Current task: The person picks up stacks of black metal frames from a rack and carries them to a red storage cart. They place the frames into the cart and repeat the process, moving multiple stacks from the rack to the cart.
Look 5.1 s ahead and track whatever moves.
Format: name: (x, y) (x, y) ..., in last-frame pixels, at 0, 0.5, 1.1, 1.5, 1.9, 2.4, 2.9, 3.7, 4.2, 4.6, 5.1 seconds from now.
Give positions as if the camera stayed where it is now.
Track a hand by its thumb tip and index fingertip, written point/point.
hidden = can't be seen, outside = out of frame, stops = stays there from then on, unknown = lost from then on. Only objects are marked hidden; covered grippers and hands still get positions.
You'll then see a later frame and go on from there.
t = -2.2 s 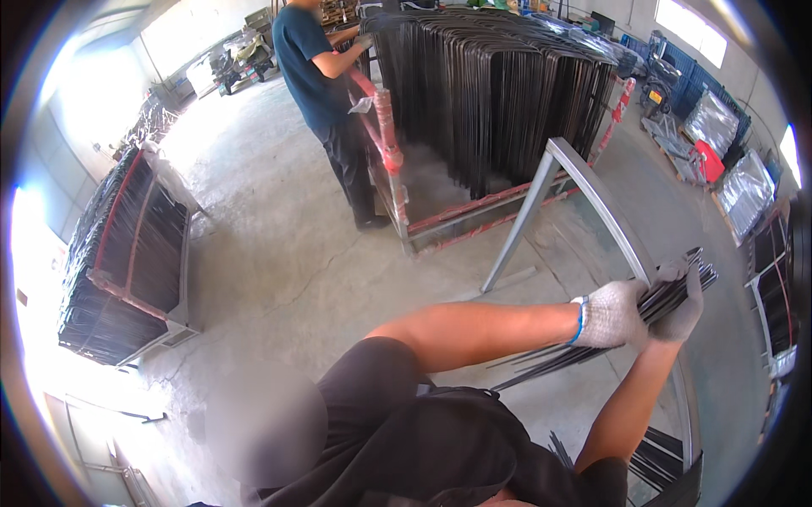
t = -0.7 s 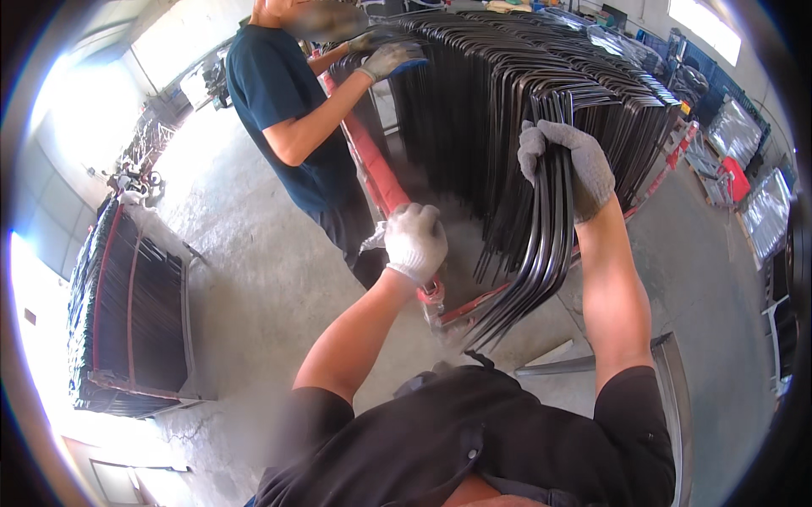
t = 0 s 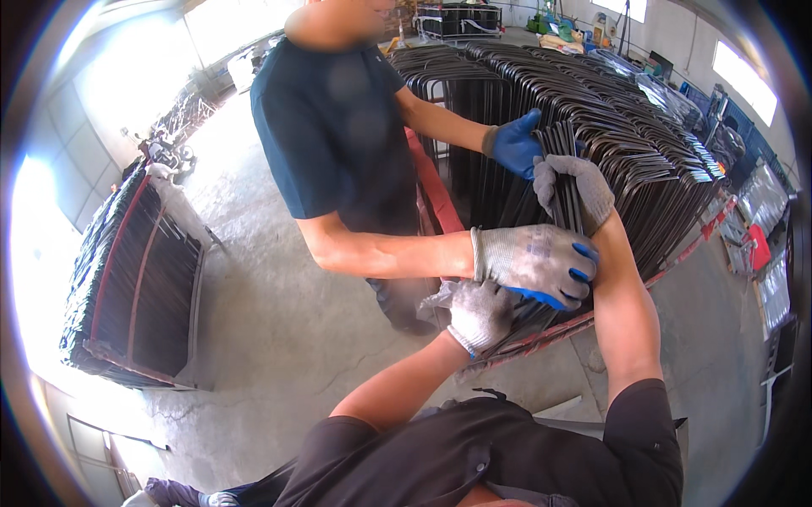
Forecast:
bundle of black U-shaped metal frames: (562, 196) (550, 158) hidden hidden hidden hidden hidden hidden hidden hidden hidden
left hand: (511, 302)/(516, 284) (499, 300)/(499, 290) (572, 425)/(575, 417) outside unknown
right hand: (551, 157)/(539, 159) (581, 150)/(579, 155) unknown

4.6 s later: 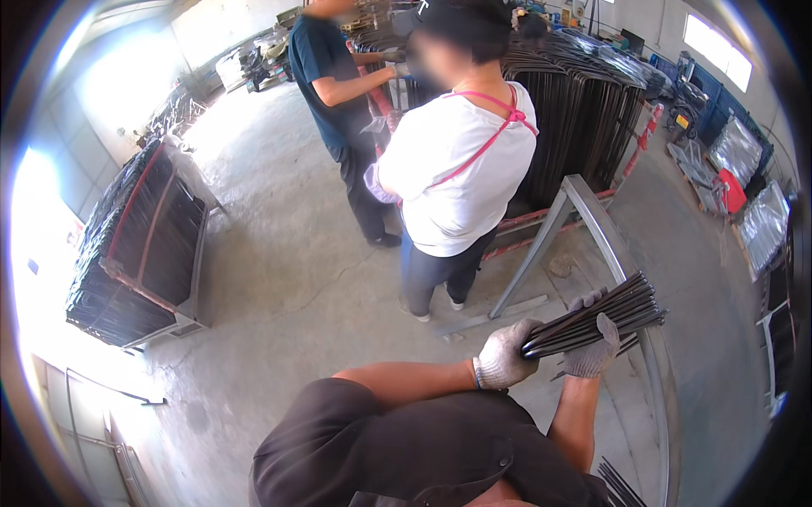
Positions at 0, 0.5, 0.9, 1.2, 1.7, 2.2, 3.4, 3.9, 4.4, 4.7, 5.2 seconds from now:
bundle of black U-shaped metal frames: (594, 321) (594, 310) (587, 287) (570, 282) (576, 281) (584, 284) (599, 298) stops
left hand: (532, 353)/(541, 325) (531, 346)/(540, 316) (532, 322)/(530, 291) (520, 313)/(512, 292) (524, 304)/(523, 284) (524, 317)/(519, 299) (537, 336)/(535, 321) (537, 329)/(536, 312) stops
right hand: (602, 317)/(604, 289) (601, 310)/(603, 280) (597, 282)/(598, 259) (595, 263)/(594, 246) (605, 265)/(607, 242) (597, 275)/(599, 249) (602, 303)/(607, 272) (611, 294)/(605, 264) stops

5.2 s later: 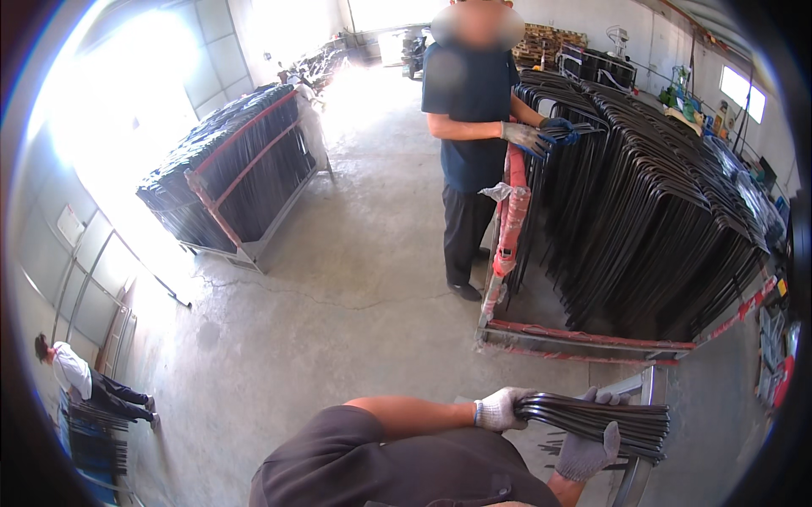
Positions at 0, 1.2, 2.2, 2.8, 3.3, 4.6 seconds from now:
bundle of black U-shaped metal frames: (594, 421) (596, 427) (566, 419) (556, 415) (569, 431) (597, 448)
left hand: (523, 426)/(541, 404) (482, 409)/(471, 409) (434, 423)/(429, 424) (406, 453)/(403, 452) (394, 469)/(390, 468) (386, 482)/(381, 482)
right hand: (613, 424)/(626, 392) (610, 430)/(621, 399) (607, 420)/(616, 390) (597, 398)/(601, 370) (614, 418)/(617, 392) (603, 454)/(615, 418)

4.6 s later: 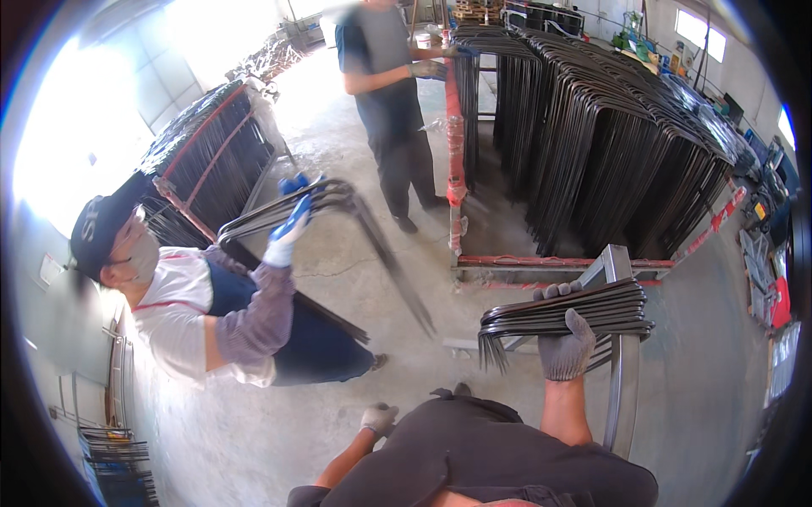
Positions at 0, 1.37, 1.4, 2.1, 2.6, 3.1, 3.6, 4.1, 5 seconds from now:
bundle of black U-shaped metal frames: (566, 313) (587, 315) (586, 315) (591, 315) (596, 312) (592, 301) (531, 277) (548, 120) (505, 64)
left hand: (395, 408)/(391, 411) (396, 415)/(390, 416) (396, 414)/(390, 416) (396, 413)/(390, 414) (399, 414)/(395, 414) (414, 371)/(408, 377) (386, 273)/(386, 280) (434, 134)/(432, 136) (449, 137)/(455, 131)
right hand: (572, 316)/(576, 285) (570, 318)/(575, 286) (570, 318)/(575, 285) (568, 319)/(577, 288) (571, 317)/(579, 286) (573, 313)/(577, 284) (584, 285)/(592, 252) (590, 124)/(593, 110) (505, 76)/(515, 73)

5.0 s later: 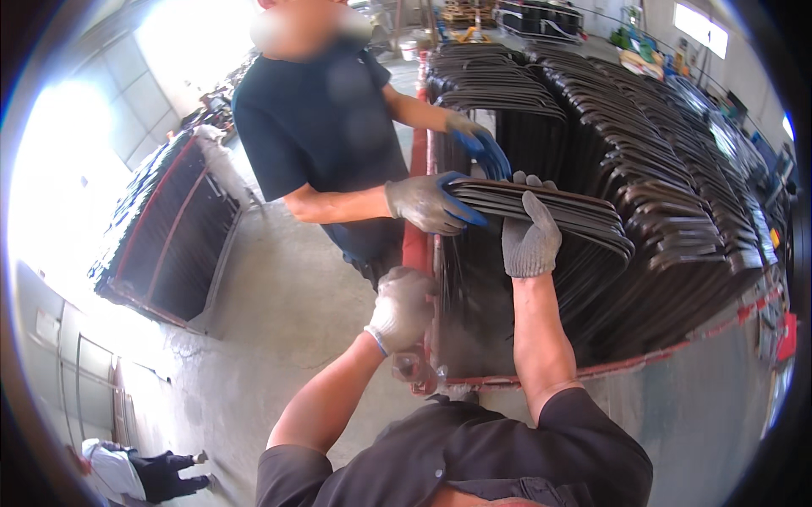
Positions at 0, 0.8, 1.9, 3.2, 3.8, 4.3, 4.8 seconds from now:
bundle of black U-shaped metal frames: (539, 207) (510, 151) (508, 114) hidden hidden hidden hidden
left hand: (427, 301)/(435, 291) (421, 311)/(432, 302) (421, 304)/(431, 301) outside unknown
right hand: (528, 195)/(546, 182) (499, 148)/(509, 138) (477, 284)/(483, 275) unknown

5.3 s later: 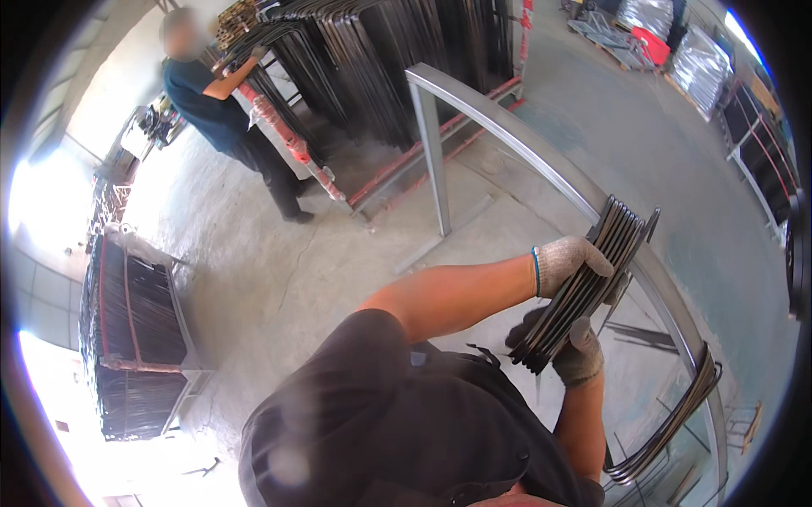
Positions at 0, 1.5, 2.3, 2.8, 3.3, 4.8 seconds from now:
bundle of black U-shaped metal frames: (584, 286) (380, 24) (300, 49) (279, 47) (268, 48) hidden
small bundle of black U-shaped metal frames: (672, 421) hidden hidden hidden hidden (695, 336)
left hand: (606, 270)/(621, 269) (269, 73)/(265, 72) (280, 92)/(283, 90) (281, 97)/(283, 95) (280, 97)/(281, 96) (299, 134)/(296, 129)
right hand: (593, 314)/(542, 298) outside (271, 46)/(274, 41) (269, 52)/(267, 52) (265, 52)/(263, 53) (686, 359)/(707, 385)

